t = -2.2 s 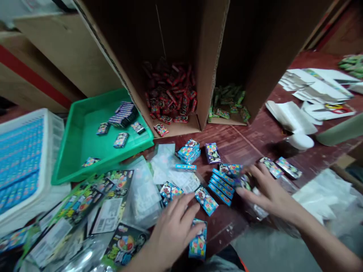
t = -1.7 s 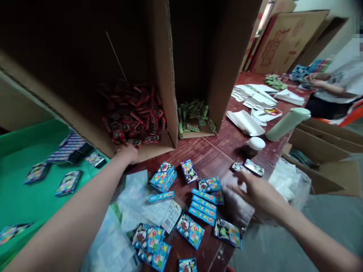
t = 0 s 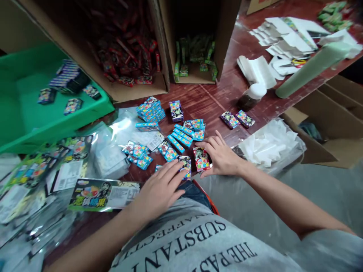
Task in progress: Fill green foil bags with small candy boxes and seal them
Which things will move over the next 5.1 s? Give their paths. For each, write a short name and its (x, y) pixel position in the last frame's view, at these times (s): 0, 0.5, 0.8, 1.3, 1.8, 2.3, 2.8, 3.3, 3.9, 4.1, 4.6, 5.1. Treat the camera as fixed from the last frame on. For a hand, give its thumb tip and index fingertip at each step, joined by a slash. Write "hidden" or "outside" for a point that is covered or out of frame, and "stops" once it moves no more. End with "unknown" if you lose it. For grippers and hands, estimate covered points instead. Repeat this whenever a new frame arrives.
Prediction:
green foil bag: (105, 195) (121, 195) (126, 206) (126, 207) (132, 205) (130, 206) (131, 204) (131, 204) (135, 200) (139, 198) (146, 195) (139, 199)
blue candy box: (164, 177) (164, 177) (167, 176) (162, 191) (161, 191) (157, 190) hidden hidden hidden hidden hidden hidden
purple candy box: (185, 167) (184, 173) (170, 183) (161, 194) (157, 196) (155, 193) (147, 193) (152, 193) hidden hidden hidden hidden
red candy box: (201, 159) hidden hidden hidden hidden hidden hidden (150, 190) (148, 198) (155, 198) (157, 192) (139, 205)
green candy box: (215, 147) (213, 150) (213, 150) (213, 150) (213, 150) (213, 150) (213, 150) (213, 150) (213, 150) (213, 150) (198, 172) (158, 176)
left hand: (181, 191)/(185, 173) (124, 208)/(138, 179) (134, 220)/(134, 189) (132, 224)/(123, 191) (139, 217)/(130, 190) (137, 219)/(129, 190) (139, 216)/(129, 188) (142, 213)/(135, 186) (149, 208)/(145, 181) (154, 204)/(149, 179) (153, 208)/(150, 179) (145, 212)/(135, 184)
right hand: (201, 177)/(197, 144) (184, 192)/(178, 163) (165, 208)/(160, 170) (156, 210)/(143, 184) (152, 209)/(136, 186) (155, 208)/(144, 184) (146, 217)/(137, 189) (167, 200)/(157, 175) (162, 204)/(154, 182) (158, 208)/(152, 181) (201, 184)/(189, 161) (160, 196)/(140, 181)

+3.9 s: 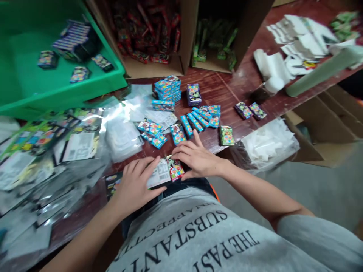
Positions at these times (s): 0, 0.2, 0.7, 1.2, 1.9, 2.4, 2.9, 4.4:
green foil bag: (145, 178) (152, 175) (159, 173) (148, 179) (126, 195) (128, 181) (141, 177) (145, 170)
green candy box: (227, 135) (227, 135) (215, 154) (179, 152) (161, 177) (148, 161) hidden hidden
left hand: (164, 184)/(162, 157) (169, 180)/(166, 155) (169, 183)/(170, 155) (163, 186)/(158, 155) (145, 200)/(137, 169) (147, 184)/(125, 162) (130, 156)/(122, 148) (128, 152)/(130, 153)
right hand: (180, 179)/(172, 159) (178, 182)/(170, 157) (220, 163)/(211, 141) (185, 168)/(167, 152) (167, 183)/(147, 175) (145, 180)/(141, 157) (138, 143)/(133, 141) (143, 147)/(145, 146)

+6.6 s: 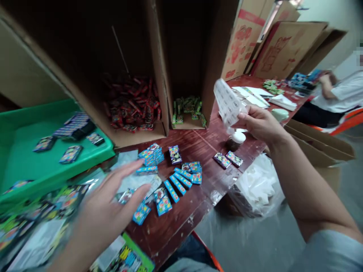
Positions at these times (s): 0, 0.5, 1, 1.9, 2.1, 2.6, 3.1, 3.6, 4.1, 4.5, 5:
white sticker sheet: (229, 104) (186, 157) (105, 237) outside outside outside (102, 261) (104, 250) (102, 239) (95, 255) (93, 227)
left hand: (160, 184)/(151, 155) (141, 218)/(135, 223) outside outside/(70, 260) outside/(71, 265) (82, 260)/(79, 256) (69, 250)/(66, 251) (78, 229)/(84, 230) (70, 232)/(78, 230) (60, 226)/(67, 231) (60, 207)/(69, 211)
right hand: (235, 118)/(238, 121) (171, 196)/(176, 160) (121, 245)/(121, 240) (108, 237)/(114, 230) (122, 230)/(117, 236) (107, 241)/(118, 231) (107, 226)/(115, 216) (102, 216)/(116, 217) (94, 220)/(106, 209) (88, 210)/(103, 207) (94, 180)/(97, 166)

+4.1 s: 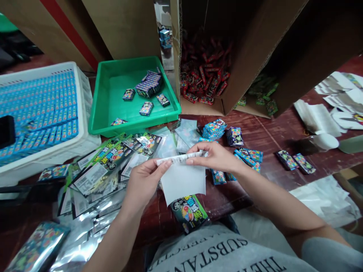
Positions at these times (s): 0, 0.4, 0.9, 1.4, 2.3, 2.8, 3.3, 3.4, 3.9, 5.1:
green foil bag: (188, 210) (188, 210) (188, 210) (188, 210) (194, 222) (174, 182) (194, 210) (195, 216) (198, 226) (184, 255)
white sticker sheet: (183, 178) (179, 186) (175, 167) (178, 150) stops
left hand: (171, 163)/(169, 164) (164, 156)/(162, 161) (162, 142)/(161, 147) (166, 164)/(163, 159) (186, 199)/(186, 192) (157, 207)/(145, 178) (179, 201)/(170, 185) (182, 204)/(177, 187) (185, 197)/(184, 196) (180, 211)/(182, 205)
right hand: (188, 162)/(189, 157) (184, 152)/(186, 155) (189, 130)/(187, 119) (203, 140)/(205, 120) (191, 193)/(178, 175) (217, 182)/(239, 152) (205, 188)/(219, 156) (206, 192)/(214, 160) (204, 194)/(206, 159) (193, 202)/(191, 198)

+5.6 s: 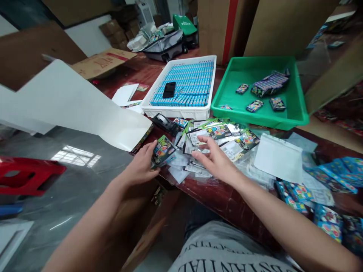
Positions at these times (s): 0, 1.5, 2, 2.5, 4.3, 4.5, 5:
green foil bag: (162, 151) (146, 150) (149, 146) (152, 142) stops
green foil bag: hidden hidden (199, 138) (224, 159) (307, 199) stops
filled foil candy bag: hidden (154, 151) (155, 147) (156, 144) stops
blue candy box: hidden hidden hidden hidden (326, 185) (326, 185) (313, 217)
left hand: (164, 169)/(162, 142) (155, 160)/(139, 140) (174, 137)/(171, 129) (224, 150)/(223, 145) (248, 186)/(246, 159) (312, 195)/(342, 186) (315, 227)/(351, 205)

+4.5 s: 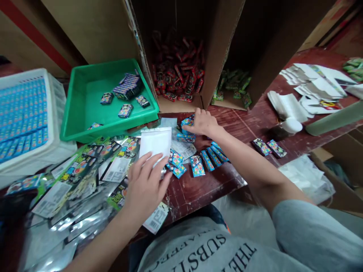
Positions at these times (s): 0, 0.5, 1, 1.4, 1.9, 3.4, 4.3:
green foil bag: (139, 207) (139, 207) (139, 207) hidden hidden (174, 195) (171, 209)
blue candy box: (176, 159) (188, 179) (189, 197) hidden hidden (192, 192) (192, 195)
purple candy box: (213, 132) (213, 132) (228, 178) (209, 184) (209, 184) (209, 184) hidden
red candy box: hidden hidden hidden hidden (189, 94) (227, 180) (227, 180)
green candy box: hidden hidden hidden hidden (215, 88) (263, 175) (238, 184)
left hand: (167, 175)/(169, 158) (187, 189)/(189, 160) (193, 193)/(194, 163) (191, 100)/(189, 94) (193, 95)/(191, 88) (152, 204)/(181, 189) (175, 218)/(177, 186)
right hand: (184, 126)/(196, 112) (212, 147)/(210, 111) (229, 173)/(227, 176) (232, 159)/(235, 165) (210, 99)/(210, 91) (244, 190)/(238, 162) (198, 211)/(189, 185)

